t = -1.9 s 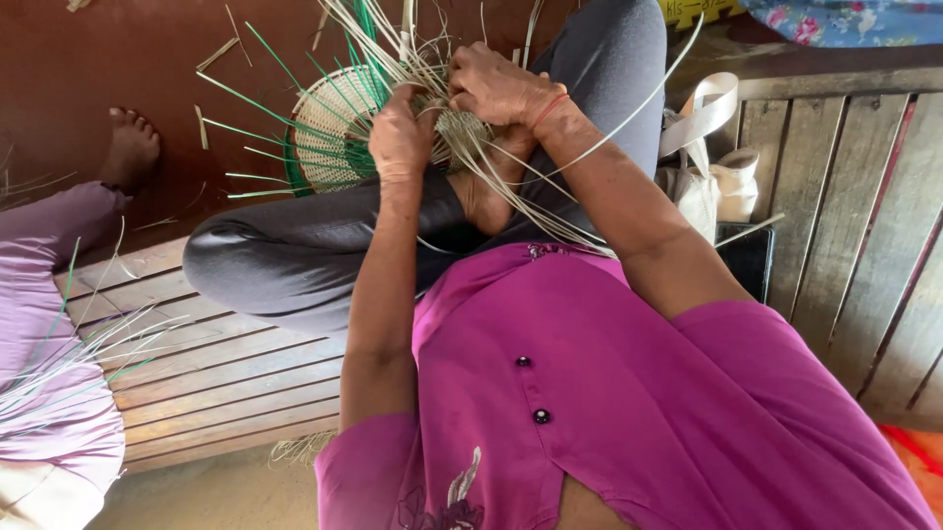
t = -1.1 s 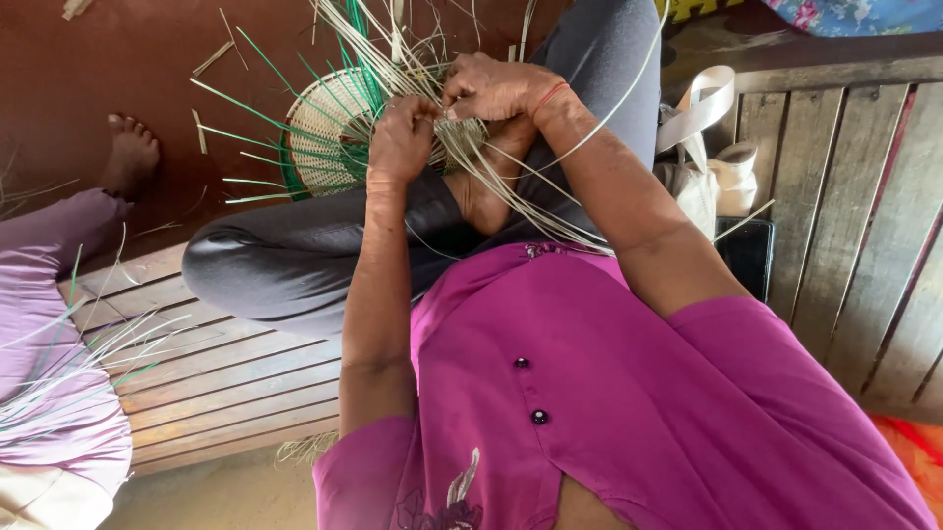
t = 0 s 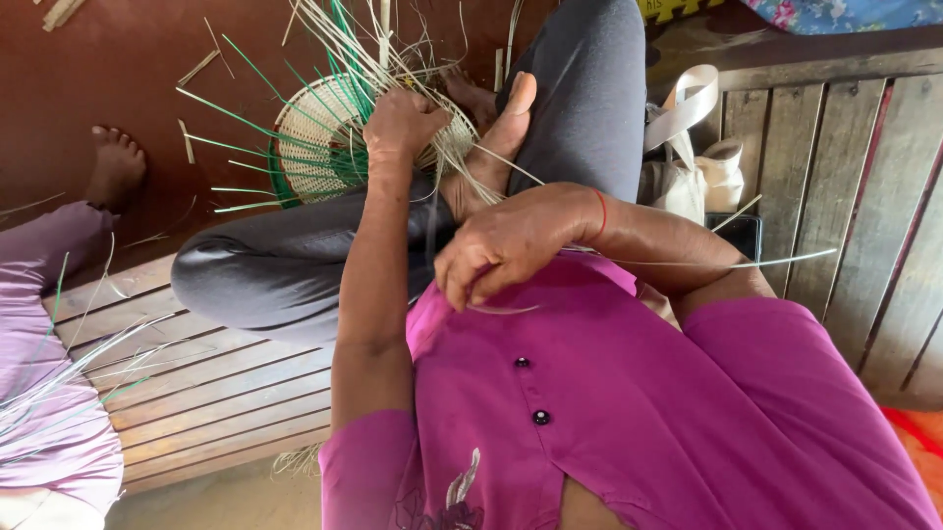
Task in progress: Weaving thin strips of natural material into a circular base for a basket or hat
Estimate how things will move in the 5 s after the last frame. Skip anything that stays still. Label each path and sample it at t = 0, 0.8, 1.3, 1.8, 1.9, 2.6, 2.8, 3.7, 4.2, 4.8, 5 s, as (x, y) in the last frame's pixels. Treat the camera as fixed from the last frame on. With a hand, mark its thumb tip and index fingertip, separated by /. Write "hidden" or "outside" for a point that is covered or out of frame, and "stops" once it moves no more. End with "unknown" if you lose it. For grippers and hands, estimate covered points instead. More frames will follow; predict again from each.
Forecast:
small woven basket base with long pale strips: (449, 137) (449, 131) (449, 156) (441, 127) stops
left hand: (438, 117)/(428, 123) (420, 96)/(424, 91) (420, 94)/(437, 106) (408, 121)/(401, 126) (405, 122)/(397, 129) (429, 107)/(420, 112) (403, 136)/(395, 137) (417, 112)/(415, 111) (406, 135)/(402, 129) (400, 128)/(407, 128) (388, 120)/(394, 133)
right hand: (478, 301)/(467, 309) (445, 102)/(438, 101) (402, 139)/(394, 141) (455, 72)/(453, 79) (446, 81)/(442, 80) (438, 83)/(436, 86) (440, 85)/(437, 91) (443, 93)/(438, 92) (424, 110)/(410, 78) (422, 119)/(412, 101) (420, 115)/(418, 100)

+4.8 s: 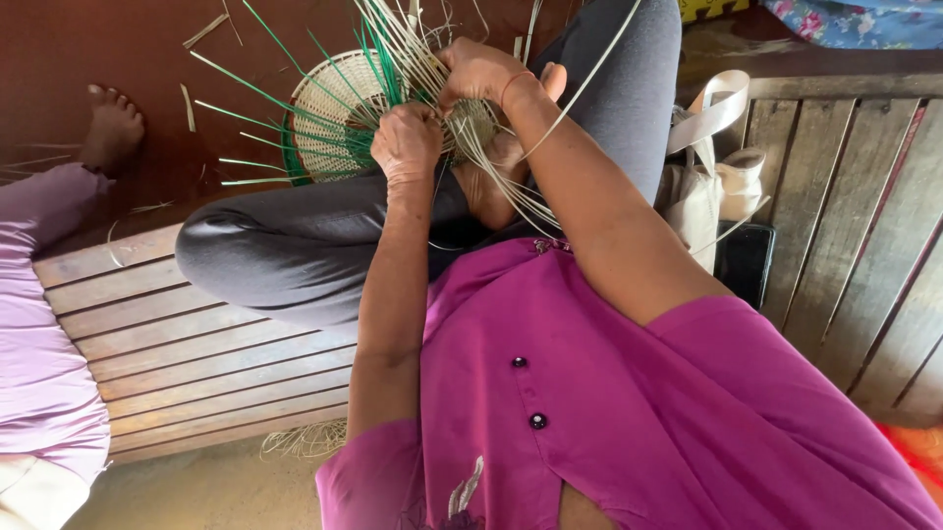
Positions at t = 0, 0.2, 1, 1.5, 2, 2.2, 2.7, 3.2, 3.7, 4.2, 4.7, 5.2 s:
single thin pale strip: hidden hidden (398, 83) (413, 105) (430, 182) (383, 190) (308, 202) hidden hidden hidden hidden hidden
left hand: (422, 119)/(429, 119) (411, 110)/(416, 123) (365, 91)/(373, 83) (426, 130)/(416, 127) (418, 218)/(415, 219) (351, 235)/(349, 232) (271, 231)/(261, 226) (149, 165)/(136, 147) (395, 133)/(381, 104) (313, 198)/(311, 180) outside outside
right hand: (446, 112)/(437, 92) (445, 107)/(443, 91) (444, 109)/(456, 94) (451, 108)/(459, 90) (477, 74)/(467, 79) (474, 83)/(466, 75) (468, 86)/(455, 70) (467, 88)/(456, 84) (476, 89)/(464, 81) (479, 88)/(469, 84) (481, 88)/(471, 89) (490, 101)/(493, 101)

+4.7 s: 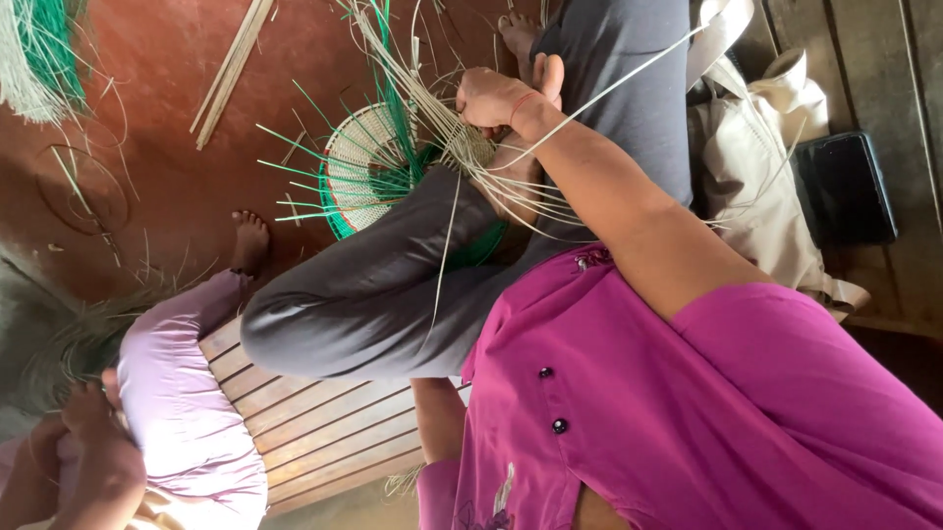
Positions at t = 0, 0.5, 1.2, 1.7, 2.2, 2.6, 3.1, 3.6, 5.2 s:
small woven basket base with long pale strips: (467, 144) (466, 161) (455, 173) (457, 163) (468, 164) stops
black smartphone: (843, 190) (843, 190) (843, 190) (843, 190) (843, 190) (843, 190) (836, 207) (827, 193) (721, 109)
beige cloth bag: (751, 174) (751, 174) (751, 174) (751, 174) (751, 174) (751, 174) (751, 174) (751, 174) (750, 207)
left hand: (98, 427)/(117, 415) (175, 372)/(179, 367) (387, 196)/(381, 185) (437, 158)/(429, 147) (437, 159)/(431, 153) (291, 210)/(292, 191) (287, 201)/(291, 190) (302, 198)/(302, 187) (697, 179)/(687, 182)
right hand: (468, 120)/(462, 123) (480, 127)/(482, 127) (395, 89)/(394, 87) (467, 121)/(450, 115) (458, 130)/(447, 120) (694, 115)/(687, 112) (845, 217)/(883, 189) (827, 211)/(874, 178) (738, 221)/(743, 216)

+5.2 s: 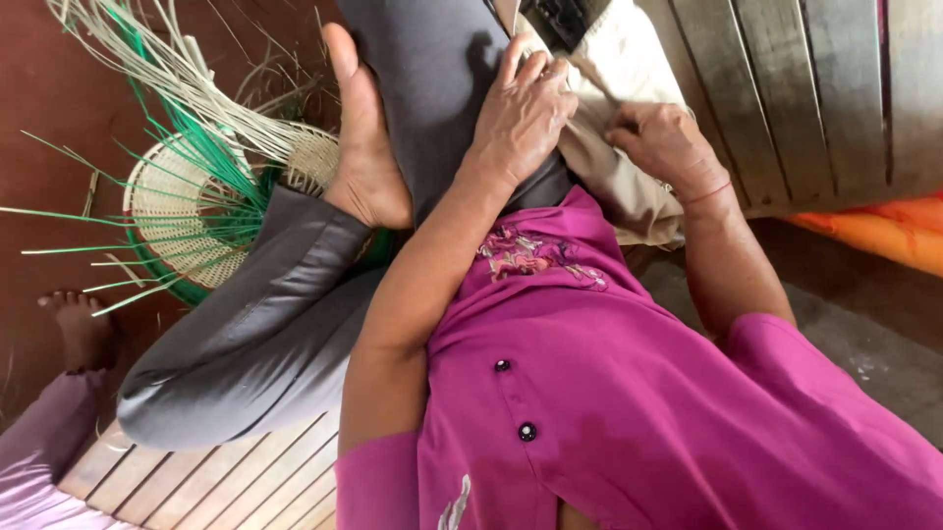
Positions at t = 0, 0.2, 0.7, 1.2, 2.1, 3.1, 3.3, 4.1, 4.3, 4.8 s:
small woven basket base with long pale strips: (308, 156) (308, 156) (308, 156) (308, 156) (308, 156) (308, 156) (308, 156) (308, 156) (308, 156) (330, 140)
beige cloth bag: (619, 110) (611, 103) (601, 122) (611, 126) (649, 70) (654, 46) (645, 41) (631, 41) (620, 41) (620, 41)
left hand: (564, 98)/(557, 105) (551, 103)/(544, 109) (524, 120)/(528, 127) (522, 124)/(528, 129) (435, 163)/(420, 139) (410, 141)/(401, 128) (409, 151)/(400, 135) (402, 168)/(401, 155) (296, 186)/(288, 177) (297, 152)/(286, 145)
right hand: (615, 128)/(618, 122) (623, 149)/(622, 135) (580, 86)/(578, 72) (669, 170)/(694, 175) (682, 189)/(670, 178) (676, 186)/(659, 156) (655, 131)/(663, 99) outside outside (315, 95)/(301, 94)

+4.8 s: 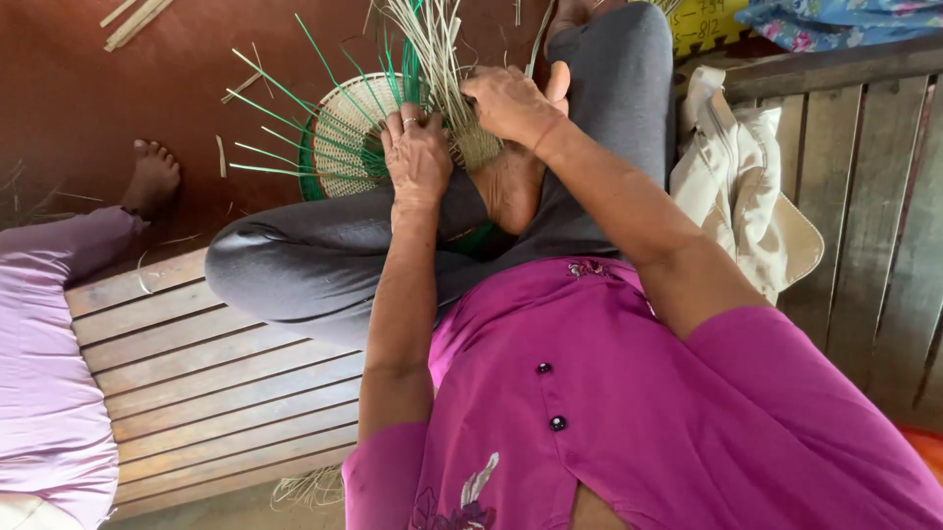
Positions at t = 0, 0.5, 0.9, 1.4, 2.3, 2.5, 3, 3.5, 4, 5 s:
small woven basket base with long pale strips: (471, 140) (464, 145) (465, 146) (470, 148) (463, 155) (467, 155) (465, 153) (461, 159) stops
left hand: (441, 133)/(437, 123) (442, 134)/(435, 121) (440, 141)/(439, 128) (452, 144)/(443, 122) (441, 135)/(422, 111) (455, 140)/(443, 127) (448, 139)/(437, 123) (449, 138)/(432, 119) stops
right hand: (484, 104)/(474, 97) (476, 121)/(473, 120) (469, 138)/(468, 127) (455, 117)/(462, 110) (469, 128)/(466, 134) (466, 119)/(463, 119) (465, 121)/(463, 118) (449, 123)/(458, 112) (460, 127)/(463, 122) (463, 123)/(464, 118)

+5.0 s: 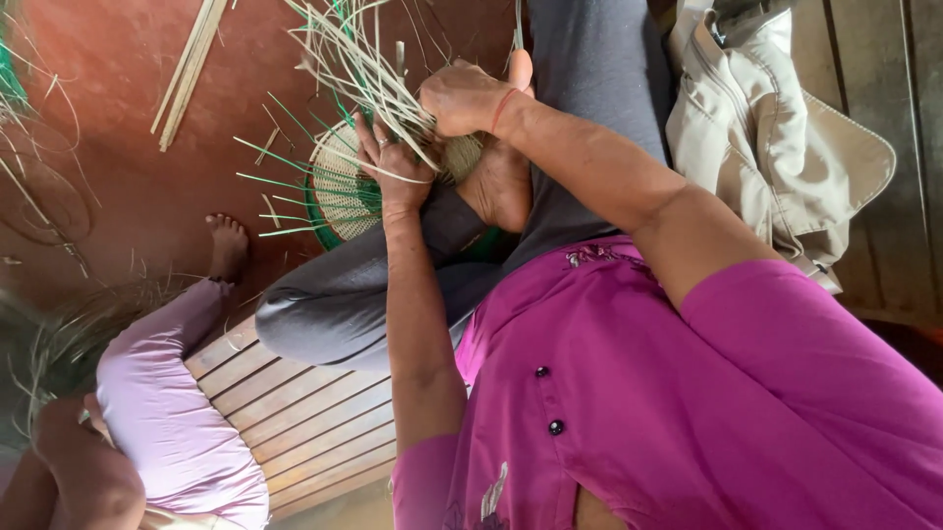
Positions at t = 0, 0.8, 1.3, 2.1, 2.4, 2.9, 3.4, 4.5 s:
left hand: (436, 139)/(420, 120) (434, 136)/(400, 105) (449, 134)/(412, 112) (440, 137)/(396, 107) (442, 135)/(393, 108) (441, 133)/(392, 103) (437, 135)/(396, 106) (442, 134)/(415, 119)
right hand: (446, 120)/(447, 114) (440, 135)/(443, 127) (416, 117)/(419, 110) (449, 141)/(445, 134) (421, 110)/(425, 103) (443, 117)/(447, 115) (441, 115)/(445, 110) (446, 119)/(433, 112)

